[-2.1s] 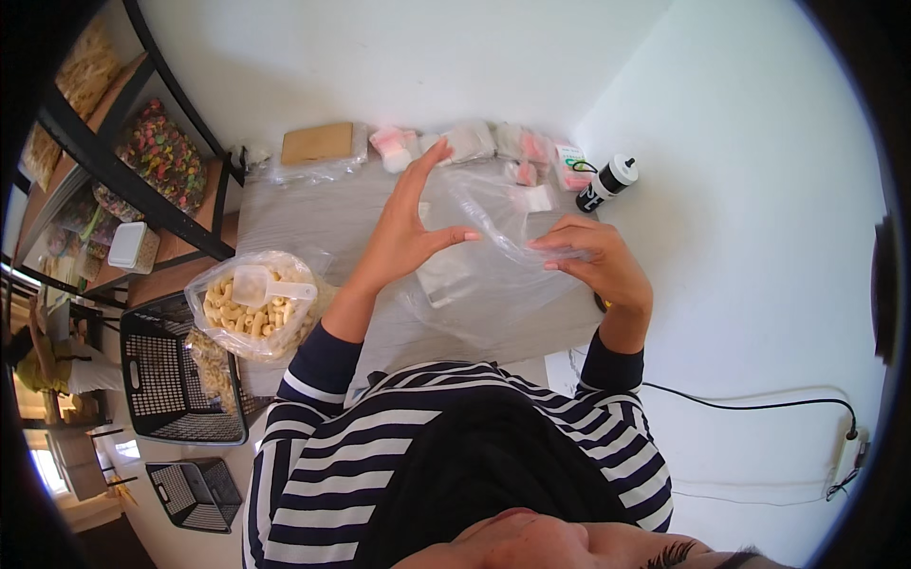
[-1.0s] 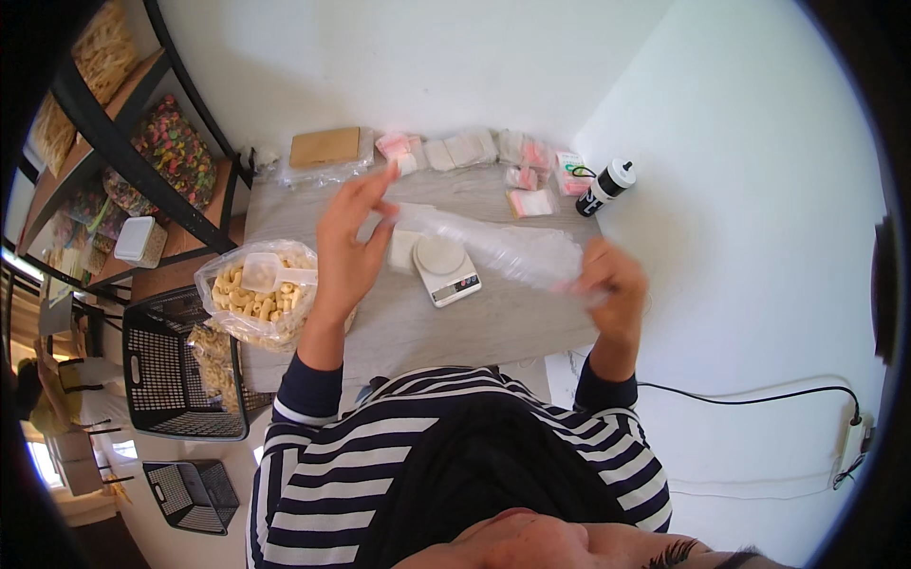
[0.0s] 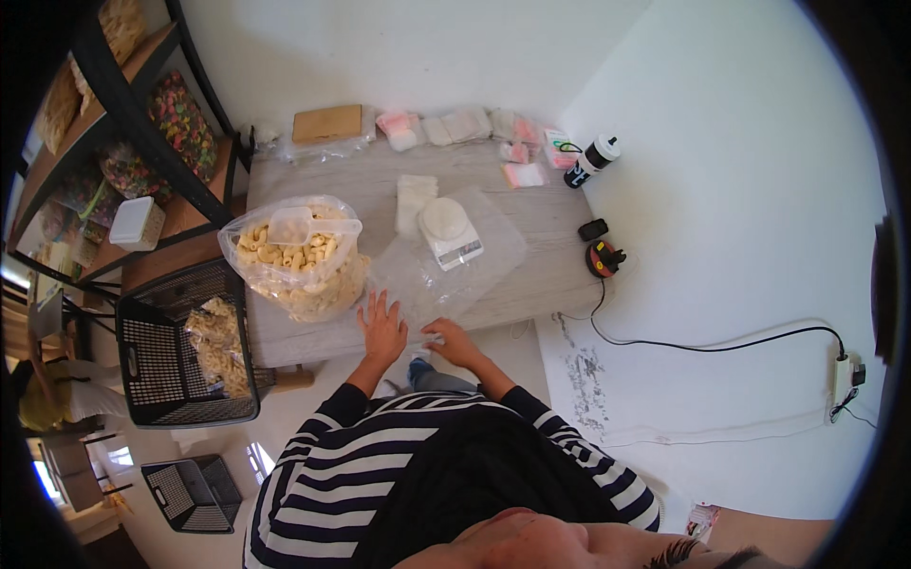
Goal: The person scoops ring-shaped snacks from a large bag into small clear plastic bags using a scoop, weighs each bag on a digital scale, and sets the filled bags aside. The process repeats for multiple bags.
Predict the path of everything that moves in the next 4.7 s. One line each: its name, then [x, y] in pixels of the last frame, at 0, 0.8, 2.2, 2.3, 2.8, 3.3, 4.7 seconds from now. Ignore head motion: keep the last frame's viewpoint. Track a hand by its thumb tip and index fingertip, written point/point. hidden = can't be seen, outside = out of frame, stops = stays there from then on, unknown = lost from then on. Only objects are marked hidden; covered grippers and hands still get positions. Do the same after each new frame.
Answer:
large empty clear plastic bag: [444, 267] [442, 259] [464, 276] [463, 277] [458, 278] [453, 281] [506, 255]
left hand: [402, 325]/[398, 304] [414, 344]/[400, 291] [404, 357]/[406, 293] [403, 355]/[410, 290] [405, 344]/[410, 279] [391, 321]/[355, 303] [503, 282]/[509, 269]
right hand: [425, 345]/[424, 332] [507, 250]/[516, 247] [527, 255]/[527, 252] [513, 239]/[516, 236] [504, 225]/[510, 224] [526, 258]/[538, 238] [530, 272]/[529, 252]

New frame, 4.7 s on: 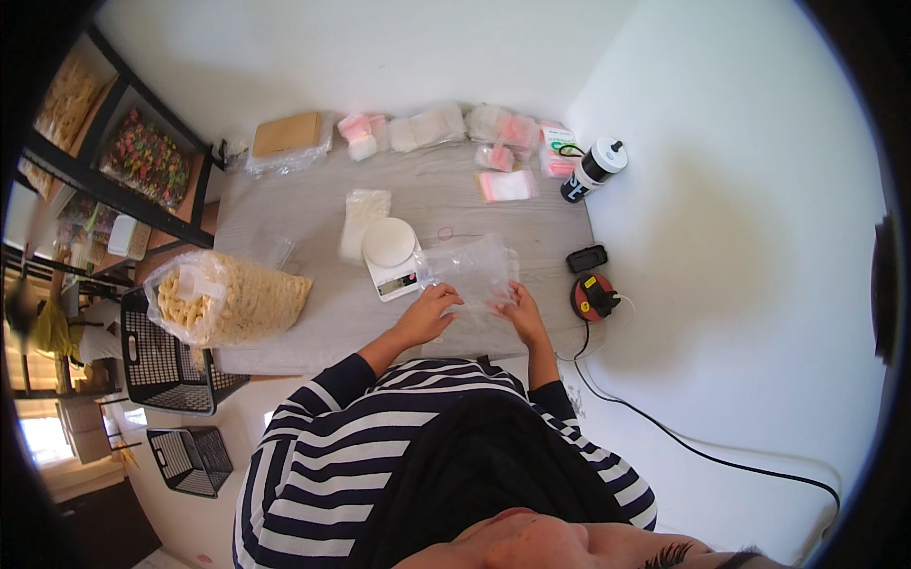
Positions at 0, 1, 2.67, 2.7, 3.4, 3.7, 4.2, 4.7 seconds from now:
large empty clear plastic bag: [467, 284] [493, 277] [495, 317] [494, 319] [482, 314] [468, 248] [368, 151] [283, 158]
left hand: [453, 319]/[462, 305] [454, 321]/[463, 315] [454, 300]/[444, 299] [454, 302]/[445, 300] [468, 304]/[457, 277] [422, 223]/[417, 208] [301, 194]/[330, 158] [278, 173]/[272, 185]
right hand: [497, 305]/[504, 279] [468, 341]/[473, 302] [547, 320]/[548, 322] [547, 321]/[549, 323] [519, 309]/[532, 312] [526, 258]/[533, 259] [424, 149]/[436, 152] [345, 130]/[348, 123]

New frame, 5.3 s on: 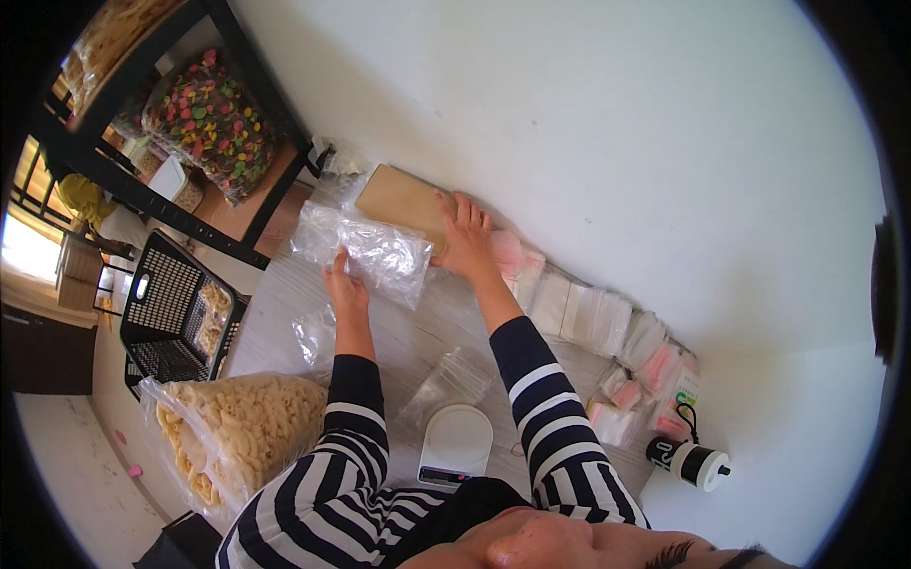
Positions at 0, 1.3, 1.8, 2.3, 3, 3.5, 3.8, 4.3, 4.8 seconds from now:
large empty clear plastic bag: [363, 252] [399, 234] [407, 228] stops
small clear plastic bag: [315, 336] [315, 336] [315, 336] [315, 336] [376, 387] [333, 534] [281, 524] [259, 527] [215, 502]
left hand: [342, 249]/[338, 248] [395, 247]/[372, 237] [518, 445]/[526, 414] [339, 461]/[341, 452] [316, 489]/[319, 480] [361, 530]/[343, 481] [322, 528]/[311, 482] [298, 525]/[301, 506] [254, 501]/[250, 478]
right hand: [432, 259]/[440, 195] [452, 253]/[472, 211] [520, 423]/[537, 406] [379, 387]/[370, 370] [397, 363]/[400, 359] [355, 491]/[358, 488] [316, 496]/[322, 493] [307, 516]/[314, 513] [296, 497]/[315, 493]

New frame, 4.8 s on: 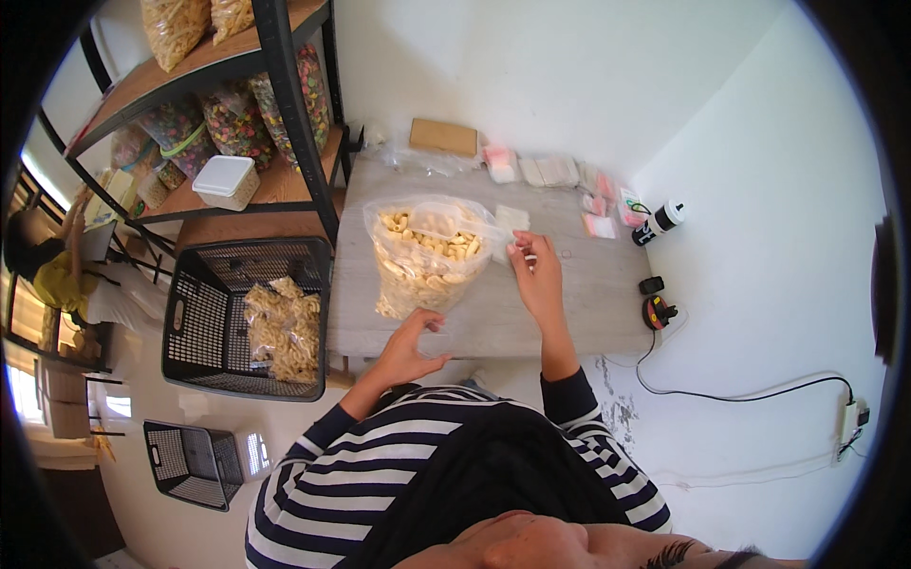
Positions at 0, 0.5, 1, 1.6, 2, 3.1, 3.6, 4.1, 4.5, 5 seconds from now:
small clear plastic bag: [434, 343] [409, 302] [405, 298] [401, 283] [401, 282] [396, 266] [377, 283] [392, 277] [383, 274] [389, 264]
translucent plastic scoop: [444, 223] [449, 220] [448, 219] [442, 219] [445, 221] [408, 226] [432, 220] [447, 229] [449, 226] [414, 228]
left hand: [446, 358]/[442, 319] [420, 316]/[418, 272] [421, 316]/[410, 274] [421, 310]/[408, 265] [422, 309]/[409, 259] [426, 284]/[394, 234] [403, 295]/[377, 255] [420, 294]/[395, 253] [408, 291]/[379, 245] [412, 281]/[381, 233]
right hand: [506, 249]/[515, 236] [493, 234]/[495, 220] [485, 230]/[482, 225] [480, 215]/[474, 209] [475, 211]/[471, 209] [455, 219]/[445, 210] [473, 233]/[468, 225] [479, 219]/[474, 219] [499, 204]/[495, 203] [466, 189]/[461, 183]

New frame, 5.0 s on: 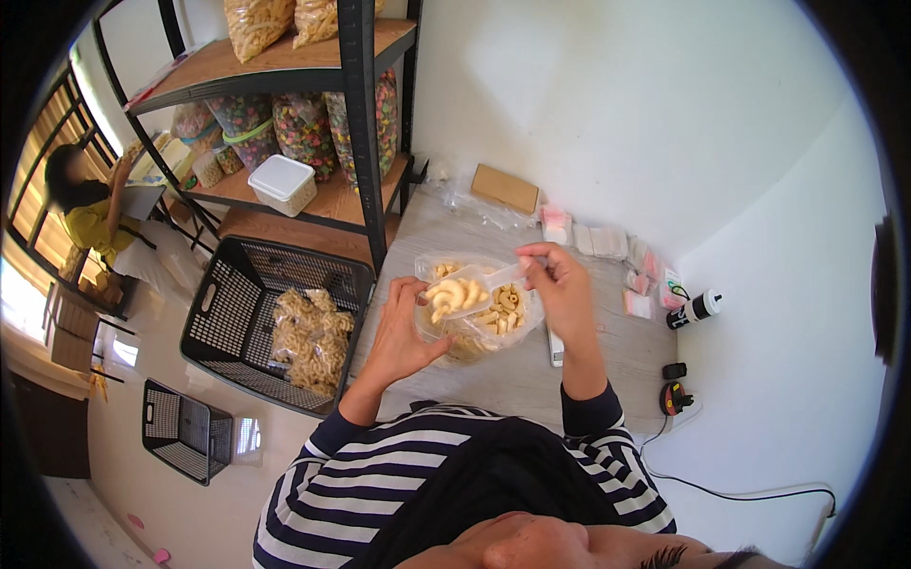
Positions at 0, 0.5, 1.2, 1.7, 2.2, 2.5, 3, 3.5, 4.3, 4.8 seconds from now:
translucent plastic scoop: [463, 294] [488, 271] [483, 292] [492, 283] [488, 274] [482, 292] [485, 294] [482, 291] [481, 289] [494, 289]
left hand: [449, 339]/[429, 287] [443, 357]/[423, 312] [450, 354]/[430, 310] [441, 347]/[419, 301] [446, 347]/[420, 300] [452, 349]/[427, 305] [450, 347]/[427, 303] [447, 344]/[423, 299] [451, 346]/[428, 303] [451, 350]/[433, 305]
right hand: [521, 265]/[517, 257] [533, 289]/[527, 281] [524, 288]/[519, 285] [550, 268]/[544, 264] [526, 289]/[518, 278] [527, 296]/[520, 290] [535, 286]/[529, 283] [542, 282]/[537, 272] [524, 297]/[518, 290] [530, 286]/[524, 284]

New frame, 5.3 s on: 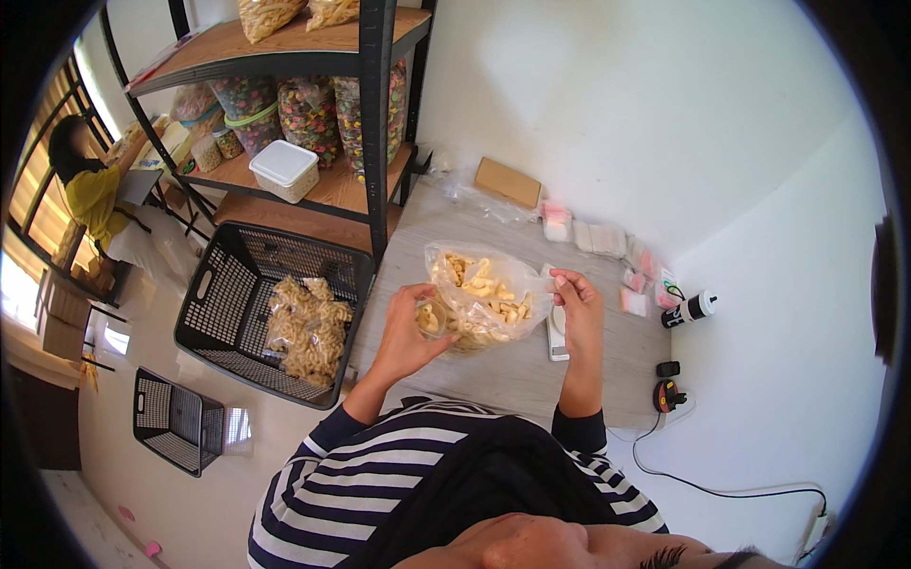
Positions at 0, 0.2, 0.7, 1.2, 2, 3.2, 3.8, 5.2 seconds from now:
small clear plastic bag: [431, 317] [439, 316] [439, 317] [426, 317] [435, 352] [532, 353] [565, 357] [502, 343]
translucent plastic scoop: [501, 279] [468, 302] [459, 302] [500, 278] hidden [497, 278] [497, 278] hidden
left hand: [450, 338]/[430, 289] [456, 336]/[436, 287] [455, 333]/[433, 283] [447, 340]/[424, 282] [447, 395]/[453, 287] [533, 379]/[539, 322] [568, 366]/[561, 328] [496, 317]/[494, 307]
right hand: [555, 278]/[549, 273] [528, 291]/[523, 280] [510, 311]/[503, 300] [550, 286]/[547, 279] [458, 348]/[451, 339] [560, 352]/[568, 344] [587, 347]/[590, 334] [516, 280]/[508, 265]

